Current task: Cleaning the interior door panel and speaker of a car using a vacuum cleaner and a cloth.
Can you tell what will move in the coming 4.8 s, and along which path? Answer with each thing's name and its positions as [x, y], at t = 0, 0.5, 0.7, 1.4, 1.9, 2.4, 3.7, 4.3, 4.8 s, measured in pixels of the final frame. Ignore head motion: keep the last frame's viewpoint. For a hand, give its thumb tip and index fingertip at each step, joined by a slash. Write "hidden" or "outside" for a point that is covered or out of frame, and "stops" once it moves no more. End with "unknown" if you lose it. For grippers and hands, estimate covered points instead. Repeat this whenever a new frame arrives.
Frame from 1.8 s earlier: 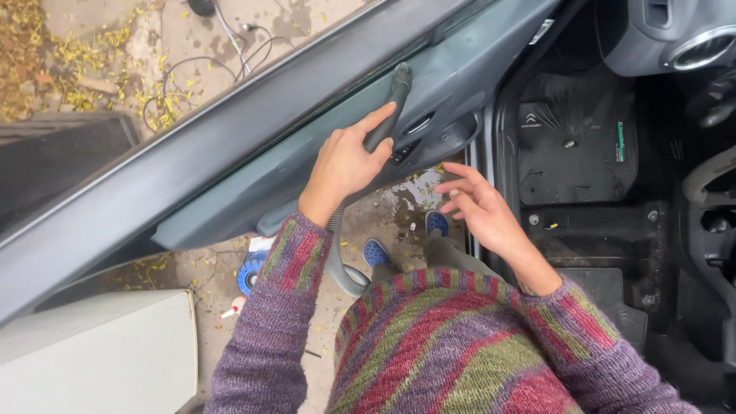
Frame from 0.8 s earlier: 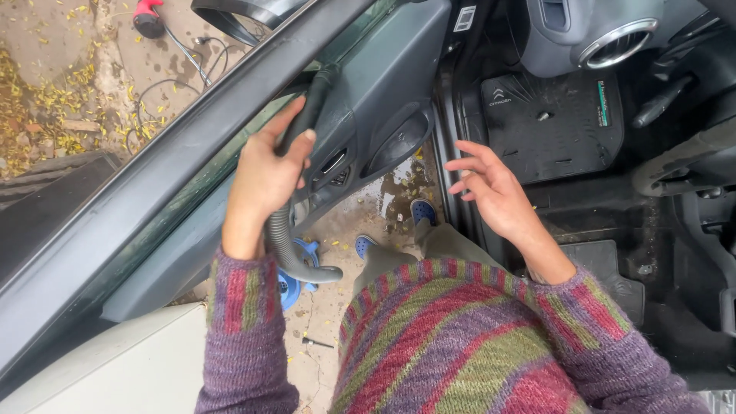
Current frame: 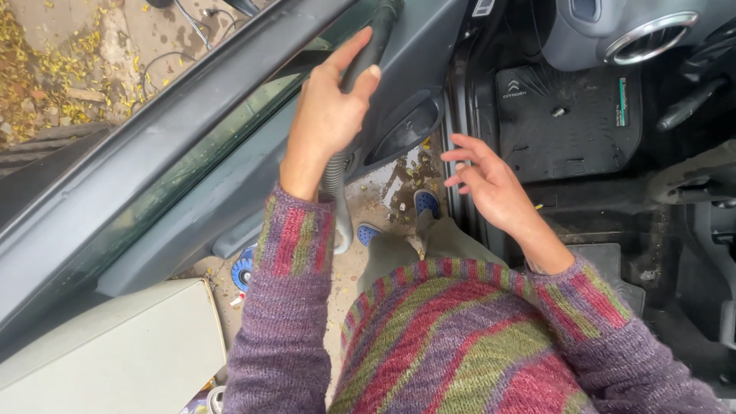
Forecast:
black vacuum nozzle with grey hose: [367, 52] [377, 45] [366, 42] [299, 98] [360, 47] [311, 89] [337, 88] [317, 133] [331, 134]
left hand: [374, 70]/[366, 27] [385, 55]/[375, 21] [373, 54]/[366, 22] [307, 108]/[299, 74] [370, 49]/[362, 21] [318, 98]/[310, 63] [339, 97]/[327, 69] [324, 136]/[312, 110] [342, 145]/[329, 106]
right hand: [464, 167]/[452, 137] [472, 170]/[461, 140] [468, 171]/[455, 141] [445, 178]/[432, 150] [456, 175]/[444, 147] [444, 177]/[431, 149] [414, 170]/[403, 140] unknown

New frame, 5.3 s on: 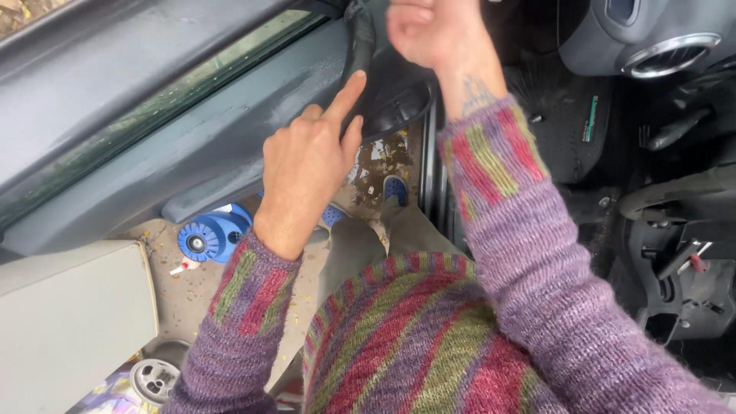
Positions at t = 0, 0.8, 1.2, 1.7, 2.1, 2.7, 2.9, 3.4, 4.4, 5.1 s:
black vacuum nozzle with grey hose: [354, 67] [417, 52] [365, 184] [307, 109] [108, 229] [65, 310] [102, 285] [231, 237] [222, 240] [255, 205]
left hand: [357, 122]/[358, 70] [426, 61]/[421, 5] [355, 249]/[355, 194] [329, 142]/[305, 96] [136, 252]/[100, 219] [86, 336]/[74, 316] [128, 315]/[121, 292] [232, 251]/[231, 233] [248, 261]/[237, 247] [292, 228]/[279, 220]
right hand: outside [525, 23]/[522, 19] [458, 106]/[427, 108] [403, 121]/[414, 91] [393, 177]/[404, 147] [274, 228]/[263, 203] [289, 220]/[277, 203] [337, 193]/[333, 184] [282, 225]/[282, 213] [292, 185]/[290, 176]

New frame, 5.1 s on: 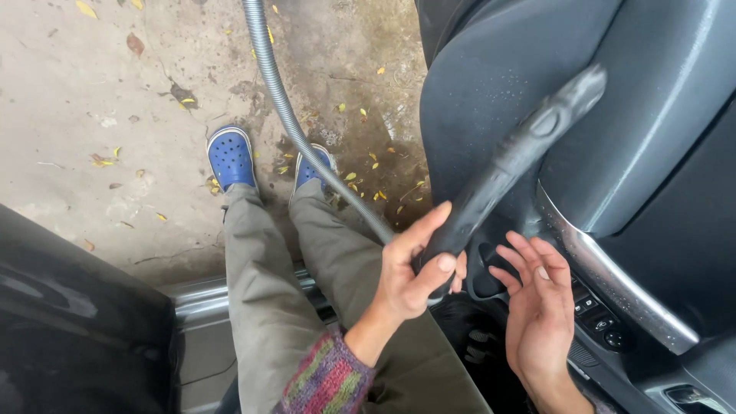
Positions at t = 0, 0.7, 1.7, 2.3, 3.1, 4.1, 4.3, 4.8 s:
black vacuum nozzle with grey hose: [506, 167] outside [596, 305] [643, 337] [718, 319] [490, 331] [480, 263] [506, 322]
left hand: [450, 263]/[445, 206] outside [563, 379]/[558, 317] outside/[573, 354] [678, 320]/outside [426, 362]/[467, 340] [401, 275]/[452, 277] [461, 347]/[486, 319]
right hand: [542, 269]/[533, 239] [606, 401]/[597, 366] [548, 324]/[513, 307] [546, 329]/[511, 309] [532, 337]/[507, 307] [567, 301]/[518, 273] [505, 316]/[520, 283] [467, 321]/[485, 308]

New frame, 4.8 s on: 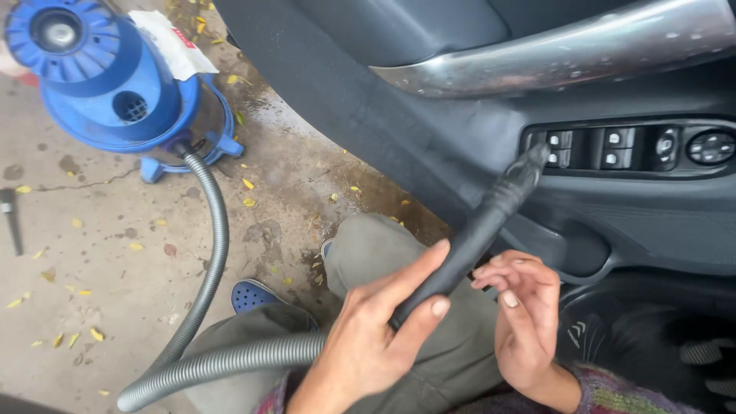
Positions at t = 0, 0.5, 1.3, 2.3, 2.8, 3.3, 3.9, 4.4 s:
black vacuum nozzle with grey hose: [474, 239] [527, 237] [518, 254] [535, 265] [600, 255] [555, 268] [633, 242] [626, 237]
left hand: [442, 313]/[440, 252] [504, 323]/[481, 256] [493, 338]/[482, 267] [529, 370]/[502, 291] [583, 373]/[569, 283] [543, 373]/[523, 294] [588, 346]/[572, 256] [588, 343]/[568, 264]
right hand: [505, 294]/[511, 261] [541, 283]/[547, 254] [531, 286]/[536, 255] [544, 288]/[548, 257] [547, 285]/[554, 247] [556, 289]/[559, 261] [549, 291]/[556, 262] [558, 284]/[566, 255]

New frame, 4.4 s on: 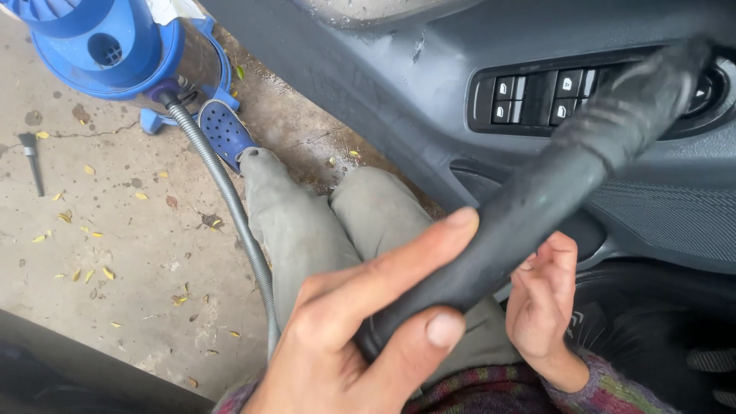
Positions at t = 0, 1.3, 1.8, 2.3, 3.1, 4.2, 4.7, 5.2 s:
black vacuum nozzle with grey hose: [535, 201] hidden hidden [501, 386] [575, 232] [23, 85] outside outside
right hand: [527, 265]/[542, 234] [513, 273]/[520, 238] [621, 371]/[614, 327] [729, 241]/[653, 197] [513, 303]/[499, 266] outside outside outside

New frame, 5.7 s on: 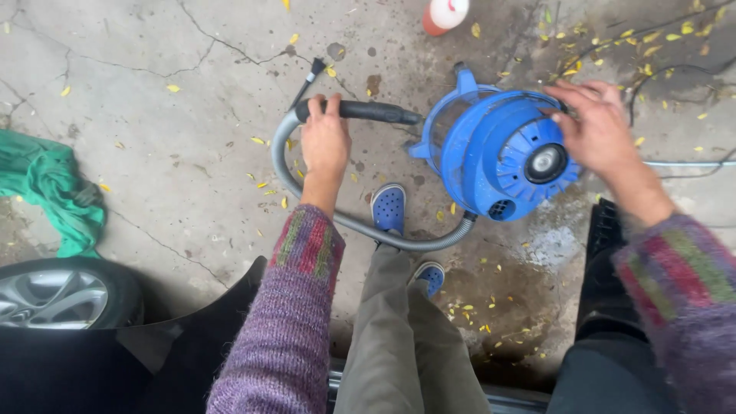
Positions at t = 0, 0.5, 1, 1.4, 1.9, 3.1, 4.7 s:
black vacuum nozzle with grey hose: [357, 110] outside hidden hidden hidden hidden hidden
left hand: [344, 124]/[338, 98] outside outside outside outside outside outside
right hand: [554, 116]/[549, 91] outside outside outside outside outside outside

